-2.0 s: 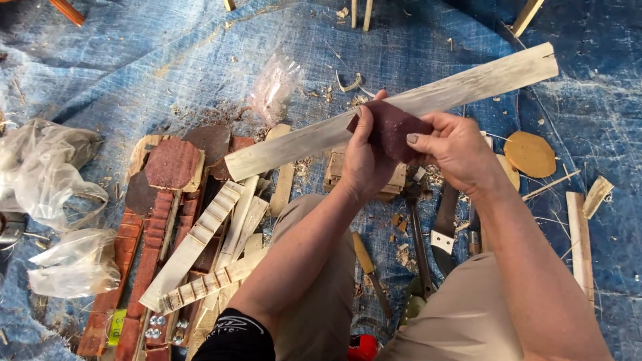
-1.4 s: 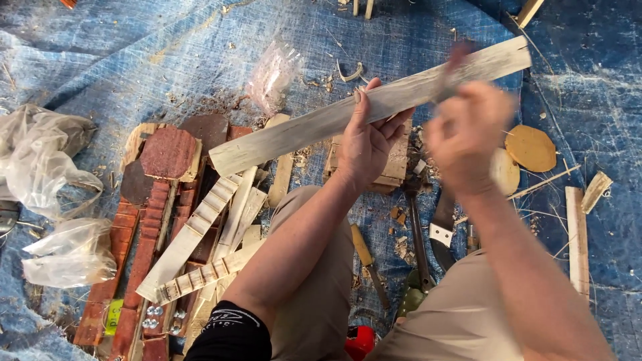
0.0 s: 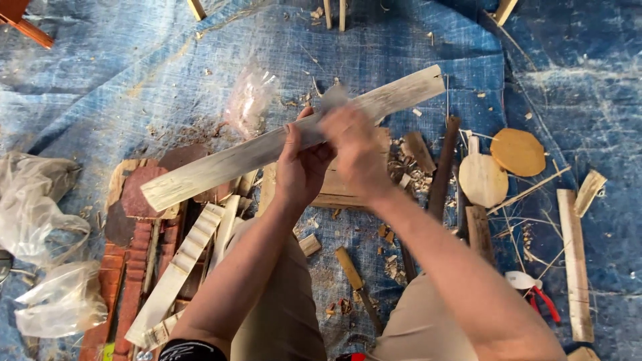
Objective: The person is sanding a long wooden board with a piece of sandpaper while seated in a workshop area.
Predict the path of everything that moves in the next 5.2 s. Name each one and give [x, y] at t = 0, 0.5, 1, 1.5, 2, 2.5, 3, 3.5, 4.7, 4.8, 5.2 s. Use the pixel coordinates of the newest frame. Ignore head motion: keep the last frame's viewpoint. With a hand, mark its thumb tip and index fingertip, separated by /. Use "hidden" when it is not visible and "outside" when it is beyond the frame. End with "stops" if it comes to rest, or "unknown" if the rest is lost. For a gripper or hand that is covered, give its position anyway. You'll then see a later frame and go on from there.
long pale wooden board: [299, 134] [298, 136] [290, 148] [300, 145] [305, 149] [346, 131] [301, 131] [279, 129] [303, 143] stops
dark red sandpaper piece: [332, 102] [418, 83] [405, 81] [308, 126] [338, 121] [471, 127] [480, 112] [384, 148] [341, 122] [370, 97] [504, 109]
left hand: [286, 125]/[308, 107] [292, 122]/[313, 109] [278, 135]/[297, 119] [274, 140]/[299, 124] [298, 134]/[326, 124] [315, 128]/[338, 113] [320, 121]/[326, 114] [344, 125]/[341, 115] [324, 129]/[323, 116] [320, 128]/[319, 117] [323, 135]/[323, 116]
right hand: [342, 132]/[325, 118] [405, 105]/[388, 93] [402, 107]/[388, 91] [323, 152]/[307, 139] [346, 143]/[332, 126] [491, 134]/[478, 122] [501, 117]/[499, 91] [405, 154]/[381, 121] [353, 155]/[333, 141] [381, 131]/[357, 122] [523, 115]/[514, 96]

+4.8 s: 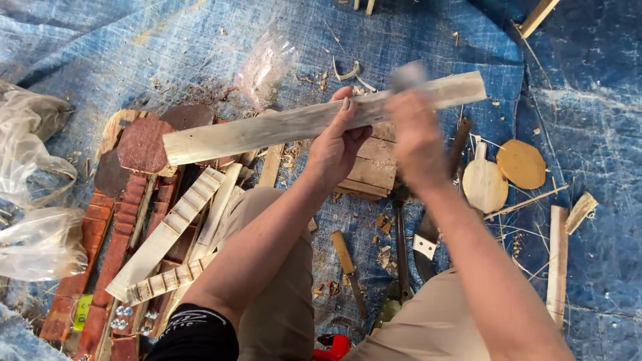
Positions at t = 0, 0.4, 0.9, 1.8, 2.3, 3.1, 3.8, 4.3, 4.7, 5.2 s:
long pale wooden board: [329, 117] [329, 118] [332, 117] [318, 111] [327, 119] [329, 120] [325, 122] [326, 124] [322, 125] [327, 132]
dark red sandpaper piece: [409, 80] [529, 119] [515, 86] [493, 117] [418, 141] [412, 143] [409, 91] [416, 90] [464, 86] [423, 96]
left hand: [351, 104]/[351, 93] [355, 111]/[358, 92] [358, 109]/[359, 90] [341, 101]/[340, 79] [355, 111]/[356, 88] [353, 111]/[355, 90] [347, 110]/[347, 93] [338, 110]/[339, 94] [342, 113]/[342, 95] [349, 121]/[350, 105]
right hand: [412, 117]/[390, 104] [547, 128]/[542, 107] [527, 98]/[535, 83] [510, 122]/[502, 89] [441, 129]/[432, 99] [434, 129]/[426, 104] [409, 123]/[394, 108] [410, 113]/[406, 101] [452, 111]/[441, 100] [422, 115]/[414, 115]

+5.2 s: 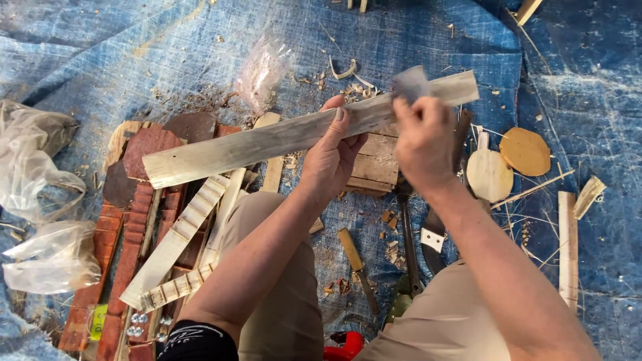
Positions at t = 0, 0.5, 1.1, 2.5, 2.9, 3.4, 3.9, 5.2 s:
long pale wooden board: [319, 127] [319, 122] [317, 123] [312, 106] [334, 79] [365, 105] [356, 134] [350, 138]
dark red sandpaper piece: [410, 85] [406, 83] [406, 76] [436, 60] [414, 129] [439, 83] [468, 75] [480, 88]
left hand: [339, 114]/[339, 99] [333, 109]/[332, 95] [340, 106]/[340, 93] [336, 96]/[343, 89] [351, 102]/[346, 95] [363, 106]/[367, 86] [356, 124]/[357, 120] [347, 125]/[348, 130]
right hand: [411, 104]/[403, 105] [408, 107]/[399, 105] [404, 98]/[400, 103] [437, 94]/[420, 78] [431, 118]/[411, 98] [450, 103]/[450, 81] [445, 99]/[439, 84] [483, 98]/[475, 85]

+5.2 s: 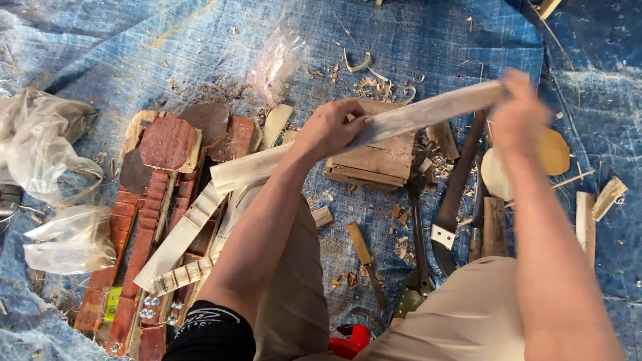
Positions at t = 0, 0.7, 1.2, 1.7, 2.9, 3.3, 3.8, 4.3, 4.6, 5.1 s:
long pale wooden board: [369, 129] [387, 112] [380, 120] [375, 129] [371, 129] [373, 111] [371, 115] [381, 111] [374, 121] [410, 102]
dark red sandpaper piece: [507, 80] [413, 84] [452, 63] [522, 54] [531, 44] [529, 50] [440, 65] [373, 121] [527, 52] [384, 93]
left hand: [367, 116]/[367, 121] [402, 133]/[409, 109] [379, 135]/[409, 114] [372, 143]/[400, 121] [368, 140]/[379, 136] [371, 109]/[375, 115] [367, 97]/[369, 109] [368, 86]/[369, 108] [377, 100]/[376, 123] [375, 107]/[385, 113]
right hand: [510, 90]/[501, 77] [423, 109]/[404, 93] [446, 96]/[432, 80] [510, 80]/[503, 60] [527, 72]/[516, 48] [517, 87]/[518, 53] [421, 105]/[413, 85] [368, 148]/[354, 136] [505, 78]/[498, 61] [385, 135]/[364, 122]

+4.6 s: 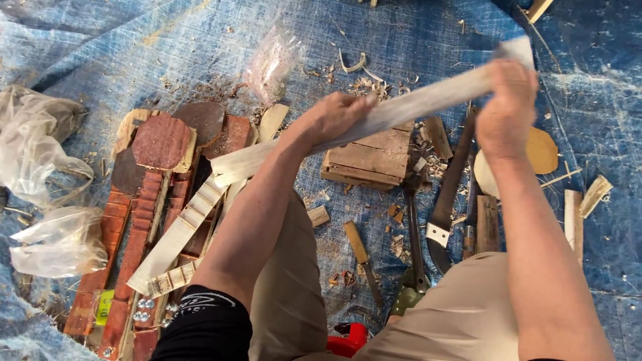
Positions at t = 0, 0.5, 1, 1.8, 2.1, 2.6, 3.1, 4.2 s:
long pale wooden board: [369, 120] [404, 102] [403, 102] [345, 139] [357, 127] [382, 108] [369, 71] [349, 82]
dark red sandpaper piece: [515, 54] [379, 93] [374, 97] [378, 112] [486, 69] [361, 112] [500, 66] [386, 73]
left hand: [372, 100]/[370, 123] [370, 108]/[379, 113] [365, 109]/[372, 116] [368, 90]/[363, 115] [366, 90]/[352, 129] [360, 74]/[337, 108] [367, 89]/[361, 87] [355, 70]/[365, 62]
right hand: [494, 79]/[488, 63] [380, 135]/[360, 121] [382, 136]/[362, 119] [382, 138]/[362, 124] [467, 89]/[465, 70] [366, 140]/[351, 129] [508, 88]/[517, 52] [376, 113]/[360, 87]

